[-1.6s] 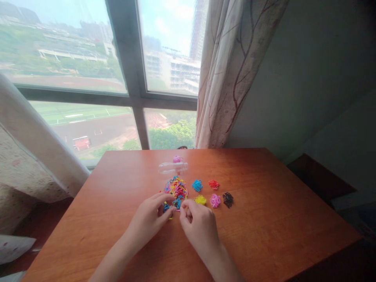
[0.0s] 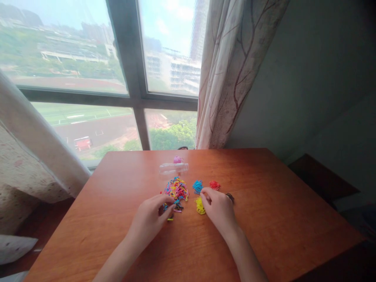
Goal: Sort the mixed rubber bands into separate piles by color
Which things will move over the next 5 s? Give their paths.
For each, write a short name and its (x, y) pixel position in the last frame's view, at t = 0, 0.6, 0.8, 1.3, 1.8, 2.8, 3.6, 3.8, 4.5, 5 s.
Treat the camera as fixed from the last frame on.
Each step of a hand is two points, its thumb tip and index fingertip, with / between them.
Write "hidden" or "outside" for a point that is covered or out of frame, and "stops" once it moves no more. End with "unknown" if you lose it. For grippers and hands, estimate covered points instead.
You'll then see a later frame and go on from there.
yellow rubber band: (170, 219) (170, 219) (170, 219) (170, 219) (170, 219) (170, 219) (173, 225) (173, 225) (205, 208) hidden
blue rubber band: (176, 203) (194, 183) (198, 182) hidden hidden hidden hidden hidden hidden hidden
left hand: (173, 206)/(175, 208) (192, 184)/(191, 188) (194, 185)/(195, 187) (176, 188)/(176, 188) (160, 199)/(161, 198) (159, 221)/(158, 229) (161, 224)/(163, 229) stops
right hand: (204, 195)/(201, 197) (189, 231)/(184, 236) (189, 232)/(183, 236) (188, 233)/(183, 238) (186, 205)/(186, 197) (185, 219)/(183, 209) (182, 223)/(179, 225) (182, 223)/(178, 226) (208, 208)/(205, 212) (204, 211)/(199, 214)

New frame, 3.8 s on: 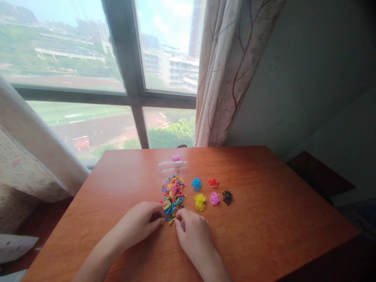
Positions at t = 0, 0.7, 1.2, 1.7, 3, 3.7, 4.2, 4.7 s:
yellow rubber band: (172, 222) (203, 205) hidden hidden hidden hidden hidden hidden
black rubber band: hidden (172, 222) (172, 222) (172, 222) (172, 222) (172, 223) (176, 221) (228, 201)
blue rubber band: hidden hidden hidden (167, 214) (196, 183) hidden hidden hidden
left hand: (160, 220)/(162, 225) (160, 220)/(162, 225) (159, 222)/(163, 225) (160, 219)/(163, 224) (194, 185)/(192, 184) (169, 206)/(168, 211) stops
right hand: (181, 220)/(177, 223) (207, 205)/(204, 209) (202, 208)/(198, 211) (186, 225)/(183, 231) (185, 227)/(181, 230) (174, 230)/(174, 229) (185, 226)/(179, 227) (231, 205)/(228, 207)

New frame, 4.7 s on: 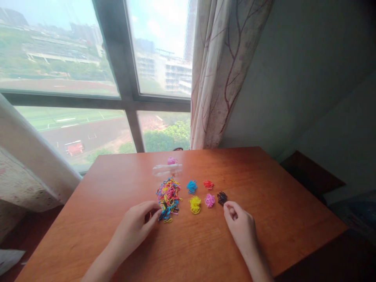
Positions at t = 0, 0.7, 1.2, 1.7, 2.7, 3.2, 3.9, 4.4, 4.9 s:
yellow rubber band: (168, 220) (168, 220) (168, 220) (168, 222) (191, 203) hidden hidden hidden hidden
left hand: (162, 212)/(162, 217) (162, 213)/(162, 217) (159, 220)/(162, 224) (160, 221)/(163, 226) (187, 204)/(188, 207) (157, 201)/(157, 204) (156, 213)/(157, 216) stops
right hand: (226, 207)/(224, 209) (226, 205)/(224, 207) (187, 222)/(183, 227) (184, 227)/(180, 232) (183, 228)/(179, 233) (184, 229)/(180, 234) (174, 222)/(170, 223) (175, 223)/(170, 225) (175, 220)/(171, 223)

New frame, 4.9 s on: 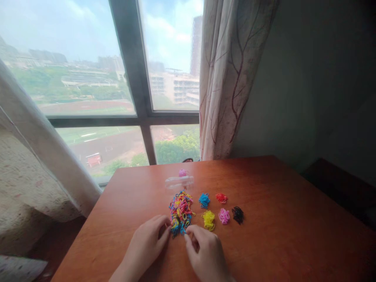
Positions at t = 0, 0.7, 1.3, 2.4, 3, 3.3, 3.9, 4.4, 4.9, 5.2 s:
blue rubber band: (184, 232) (207, 199) hidden hidden hidden hidden hidden hidden hidden hidden
yellow rubber band: hidden hidden hidden hidden hidden hidden (182, 228) (195, 232) (212, 220) hidden
left hand: (168, 229)/(171, 232) (168, 229)/(171, 231) (167, 233)/(170, 236) (170, 229)/(173, 232) (171, 230)/(173, 234) (169, 227)/(171, 231) (176, 229)/(177, 233) (181, 236)/(186, 241) (171, 229)/(174, 232) (168, 233)/(173, 235)
right hand: (190, 236)/(186, 239) (212, 200)/(210, 203) (204, 222)/(197, 226) (197, 246)/(189, 249) (197, 246)/(189, 250) (196, 247)/(189, 251) (194, 244)/(188, 242) (200, 236)/(197, 238) (216, 224)/(212, 221) (211, 231)/(205, 228)

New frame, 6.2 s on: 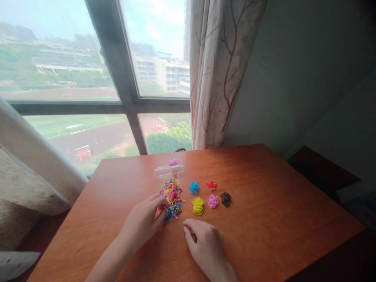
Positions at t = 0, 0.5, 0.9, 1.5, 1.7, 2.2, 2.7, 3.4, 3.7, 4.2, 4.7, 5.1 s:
blue rubber band: (167, 206) (173, 202) (193, 185) hidden hidden hidden hidden hidden hidden hidden hidden hidden
black rubber band: hidden hidden hidden hidden hidden (175, 207) (179, 203) (229, 197) (228, 195) hidden hidden hidden
left hand: (162, 210)/(166, 213) (169, 202)/(172, 204) (189, 184)/(191, 186) (165, 202)/(166, 205) (160, 210)/(162, 213) (162, 213)/(163, 217) (161, 212)/(163, 215) (162, 213)/(163, 216) (162, 212)/(163, 215) (159, 217)/(161, 221) (157, 226)/(160, 230) (158, 223)/(161, 227)
right hand: (190, 228)/(183, 230) (189, 229)/(183, 233) (189, 230)/(182, 231) (188, 223)/(183, 227) (183, 213)/(180, 216) (180, 210)/(176, 211) (183, 204)/(178, 207) (232, 196)/(231, 198) (232, 195)/(229, 196) (202, 211)/(196, 214) (191, 225)/(185, 230) (190, 227)/(184, 231)

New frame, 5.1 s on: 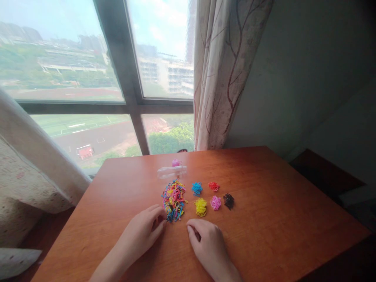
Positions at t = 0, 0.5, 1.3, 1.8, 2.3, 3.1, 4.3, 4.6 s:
black rubber band: hidden (170, 218) (182, 229) (230, 200) (228, 200) hidden hidden hidden
left hand: (161, 223)/(164, 227) (166, 220)/(169, 224) (174, 230)/(178, 234) (168, 220)/(173, 223) (164, 216)/(168, 217) (159, 212)/(162, 213) (156, 212)/(156, 215) (158, 211)/(157, 214)
right hand: (193, 227)/(187, 231) (193, 228)/(187, 232) (189, 230)/(184, 231) (233, 203)/(233, 202) (231, 204)/(229, 201) (188, 231)/(184, 233) stops

